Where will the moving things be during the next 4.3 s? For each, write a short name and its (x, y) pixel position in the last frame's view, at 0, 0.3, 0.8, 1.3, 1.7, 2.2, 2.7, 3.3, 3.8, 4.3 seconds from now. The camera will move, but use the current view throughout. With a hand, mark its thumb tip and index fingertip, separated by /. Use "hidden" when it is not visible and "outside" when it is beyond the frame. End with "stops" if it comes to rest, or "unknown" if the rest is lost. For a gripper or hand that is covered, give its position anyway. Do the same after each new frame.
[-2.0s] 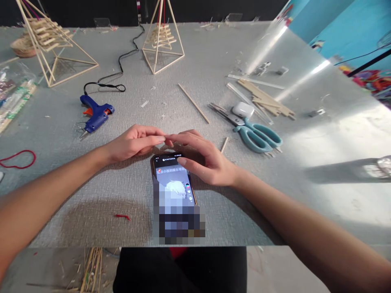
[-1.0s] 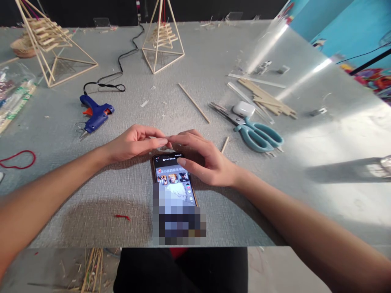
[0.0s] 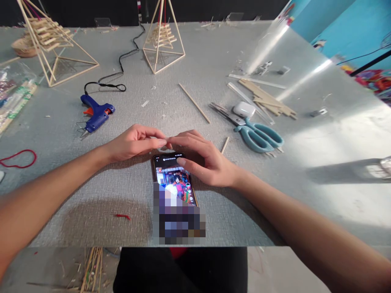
left hand: (169, 147)/(169, 151) (167, 144)/(168, 149) (170, 143)/(166, 149) (167, 141)/(165, 149) (164, 143)/(164, 147) (168, 144)/(162, 148) (167, 141)/(162, 149) (165, 142)/(161, 150) (167, 141)/(169, 140) (165, 142)/(168, 139)

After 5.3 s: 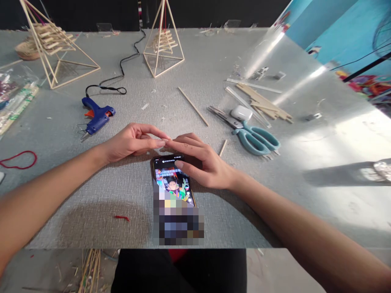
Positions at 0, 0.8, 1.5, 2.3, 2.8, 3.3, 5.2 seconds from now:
left hand: (165, 145)/(168, 144) (164, 145)/(168, 144) (164, 145)/(168, 145) (164, 146)/(167, 146) (164, 146)/(167, 146) (165, 147)/(168, 145) (170, 132)/(165, 137)

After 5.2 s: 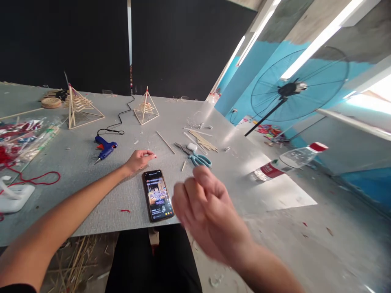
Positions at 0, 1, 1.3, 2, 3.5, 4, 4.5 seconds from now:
left hand: (158, 157)/(155, 160) (157, 145)/(149, 155) (158, 146)/(148, 155) (156, 141)/(149, 154) (141, 146)/(137, 157) stops
right hand: (178, 233)/(170, 202) (183, 195)/(172, 195) (185, 178)/(183, 187) (182, 165)/(182, 162) unknown

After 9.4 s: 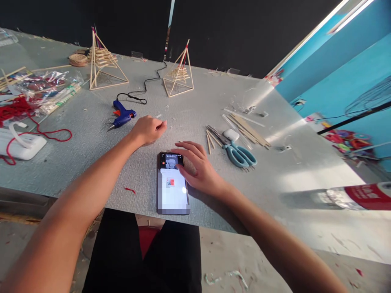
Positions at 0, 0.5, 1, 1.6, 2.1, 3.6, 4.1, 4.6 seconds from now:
right hand: (178, 166)/(170, 152) (174, 173)/(168, 155) (180, 164)/(170, 152) (168, 186)/(166, 156) (178, 166)/(172, 152) (185, 156)/(181, 145) (181, 163)/(178, 145) (180, 163)/(178, 145)

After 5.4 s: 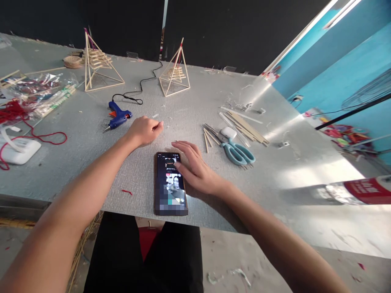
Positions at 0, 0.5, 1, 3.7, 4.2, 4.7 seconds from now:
left hand: (163, 124)/(153, 136) (163, 124)/(153, 136) (163, 124)/(153, 136) (186, 148)/(182, 159) (151, 117)/(156, 121) (152, 120)/(156, 125)
right hand: (175, 169)/(170, 146) (172, 171)/(171, 146) (182, 159)/(173, 146) unknown

